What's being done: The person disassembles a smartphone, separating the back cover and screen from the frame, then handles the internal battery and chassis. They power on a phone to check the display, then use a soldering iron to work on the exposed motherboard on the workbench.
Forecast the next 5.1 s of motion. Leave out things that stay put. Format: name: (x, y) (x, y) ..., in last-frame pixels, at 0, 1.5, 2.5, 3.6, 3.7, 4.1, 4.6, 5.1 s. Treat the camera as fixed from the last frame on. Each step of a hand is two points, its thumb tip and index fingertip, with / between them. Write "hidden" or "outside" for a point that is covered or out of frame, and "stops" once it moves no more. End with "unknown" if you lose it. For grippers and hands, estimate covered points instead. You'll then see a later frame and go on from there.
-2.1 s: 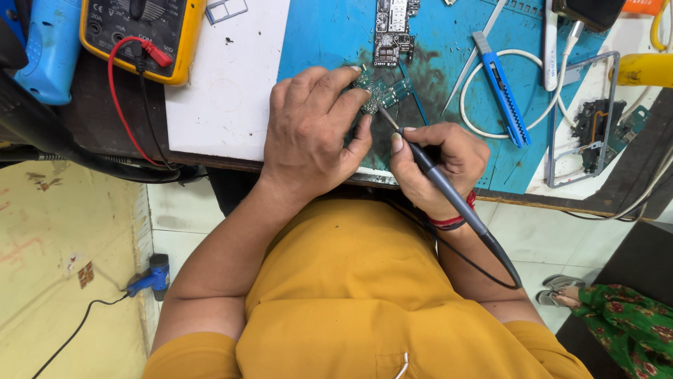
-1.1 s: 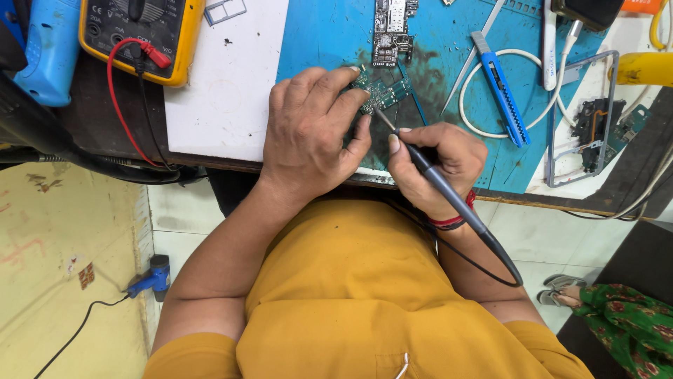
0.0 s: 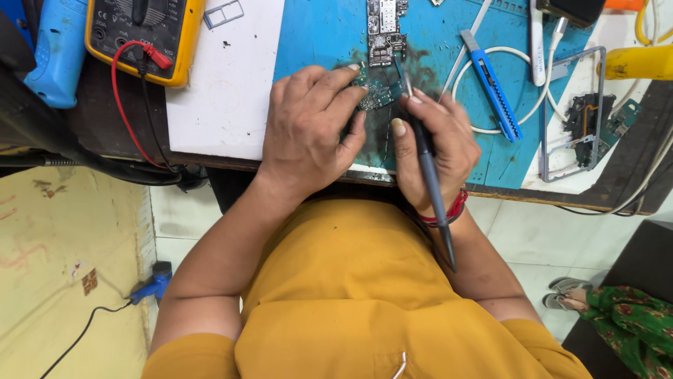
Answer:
soldering iron: (426, 163) (448, 168) (446, 167) (483, 147) (491, 155) (467, 166) (460, 160) (459, 158)
green circuit board: (373, 94) (379, 92) (380, 93) (386, 108) (385, 111) (385, 105) stops
left hand: (360, 117)/(361, 87) (361, 104)/(383, 63) (362, 103)/(383, 65) (383, 143)/(383, 88) (373, 139)/(383, 84) (376, 132)/(371, 78) stops
right hand: (402, 121)/(413, 106) (401, 129)/(411, 124) (399, 129)/(409, 124) (450, 113)/(465, 96) (452, 117)/(459, 99) (413, 120)/(418, 120) (405, 115)/(412, 115) (405, 113)/(411, 113)

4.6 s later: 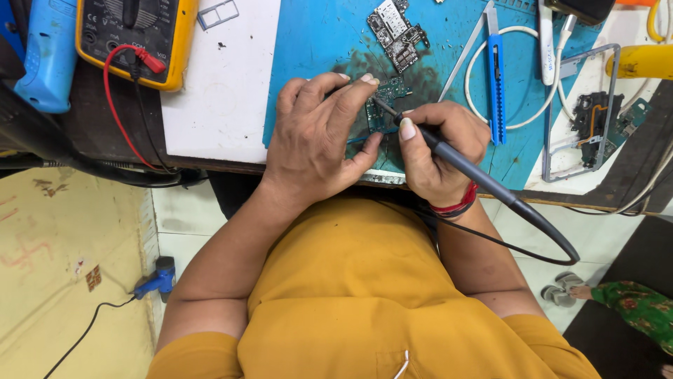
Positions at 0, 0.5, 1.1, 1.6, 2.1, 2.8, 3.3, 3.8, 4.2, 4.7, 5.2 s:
soldering iron: (463, 165) (461, 163) (461, 162) (463, 161) (459, 163) (459, 165) (455, 164) (444, 177) stops

